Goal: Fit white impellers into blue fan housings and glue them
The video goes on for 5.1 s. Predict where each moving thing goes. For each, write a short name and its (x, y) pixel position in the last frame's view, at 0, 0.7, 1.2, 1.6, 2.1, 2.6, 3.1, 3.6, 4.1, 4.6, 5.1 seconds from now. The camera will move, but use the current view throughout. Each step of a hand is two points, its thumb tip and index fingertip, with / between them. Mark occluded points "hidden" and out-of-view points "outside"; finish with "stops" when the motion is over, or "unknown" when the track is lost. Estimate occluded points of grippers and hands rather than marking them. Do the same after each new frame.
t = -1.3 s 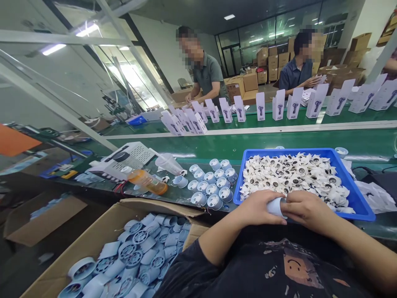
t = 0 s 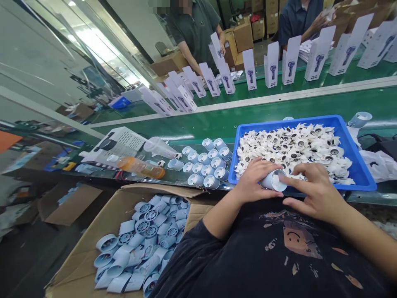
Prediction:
light blue fan housing: (274, 180) (274, 178) (273, 181) (274, 187) (275, 187) (274, 181) (273, 189) (278, 183) (282, 181) (270, 176) (268, 184)
white impeller: (279, 180) (278, 178) (277, 181) (277, 188) hidden hidden hidden hidden hidden hidden (270, 183)
left hand: (285, 200)/(283, 167) (283, 198)/(283, 166) (283, 202)/(284, 170) (281, 204)/(284, 176) (288, 199)/(285, 174) (286, 192)/(280, 169) (289, 204)/(283, 186) (296, 196)/(289, 170) (295, 192)/(289, 168) (285, 191)/(279, 161) (281, 201)/(274, 169)
right hand: (288, 201)/(283, 182) (288, 199)/(279, 178) (290, 202)/(280, 182) (283, 196)/(278, 184) (282, 185)/(280, 186) (276, 179)/(280, 188) (277, 192)/(280, 196) (283, 187)/(282, 188) (281, 185)/(285, 182) (276, 179)/(273, 174) (275, 208)/(270, 183)

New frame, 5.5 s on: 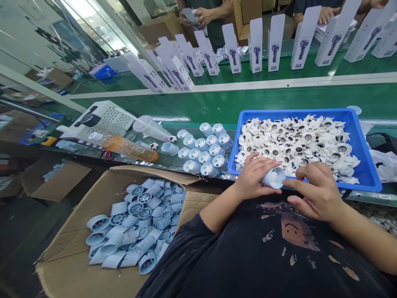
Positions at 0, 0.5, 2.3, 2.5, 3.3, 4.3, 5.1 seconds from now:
light blue fan housing: (274, 178) (274, 176) hidden hidden (293, 151) (273, 175) (346, 193)
white impeller: (277, 178) (278, 177) hidden hidden (255, 176) hidden hidden
left hand: (283, 197)/(281, 163) (283, 195)/(281, 164) (250, 148)/(268, 143) (252, 149)/(271, 145) (262, 163)/(263, 151) (278, 184)/(283, 162) (353, 208)/(354, 187)
right hand: (286, 196)/(281, 179) (295, 197)/(283, 179) unknown

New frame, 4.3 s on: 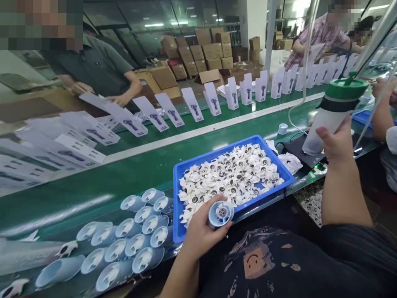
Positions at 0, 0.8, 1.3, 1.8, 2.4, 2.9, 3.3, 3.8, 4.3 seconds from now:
light blue fan housing: (221, 214) (270, 196) (265, 194) (193, 203) (187, 223) (213, 216) (221, 217) (217, 212) (216, 211)
translucent glue dispenser with green cap: (332, 114) (292, 132) (290, 139) (305, 147) (305, 147) (305, 147) hidden hidden hidden
white impeller: hidden hidden hidden hidden hidden (224, 203) (221, 207) (218, 212) (216, 210)
left hand: (229, 219)/(225, 195) (277, 205)/(271, 189) (270, 204)/(264, 180) (192, 212)/(192, 194) (180, 235)/(190, 202) (224, 226)/(212, 202) (224, 218)/(220, 202) (230, 216)/(217, 198) (232, 217)/(215, 193)
right hand: (316, 124)/(321, 111) (314, 95)/(264, 115) (309, 113)/(271, 133) unknown

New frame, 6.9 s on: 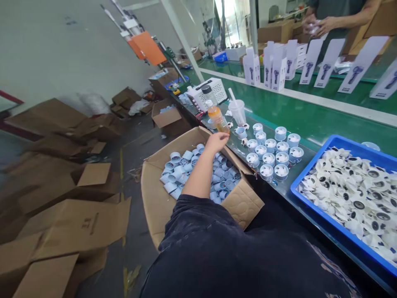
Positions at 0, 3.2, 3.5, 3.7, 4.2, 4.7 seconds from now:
light blue fan housing: hidden (318, 208) outside outside outside (326, 185)
left hand: (227, 139)/(228, 135) (322, 238)/(345, 214) outside outside outside (344, 195)/(327, 173)

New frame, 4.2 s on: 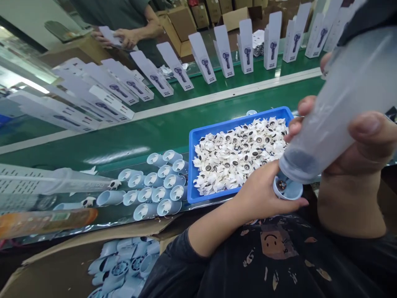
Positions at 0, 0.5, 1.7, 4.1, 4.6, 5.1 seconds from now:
translucent glue dispenser with green cap: (344, 103) hidden hidden hidden hidden (354, 117)
light blue fan housing: (288, 185) (201, 174) (241, 180) hidden (296, 106) (296, 106)
light blue fan housing: hidden hidden hidden hidden (143, 265) (192, 240)
left hand: (310, 202)/(298, 168) (199, 174)/(189, 164) (236, 180)/(230, 163) (136, 249)/(128, 255) (167, 250)/(160, 240) unknown

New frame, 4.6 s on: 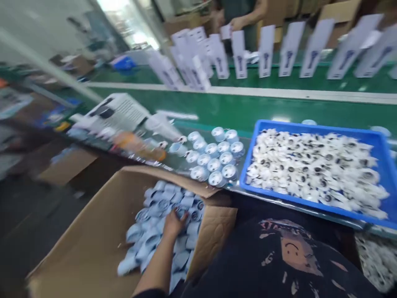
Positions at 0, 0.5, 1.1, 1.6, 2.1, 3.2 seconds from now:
light blue fan housing: (180, 214) (230, 220) (389, 242) (377, 236) (288, 178) (304, 199)

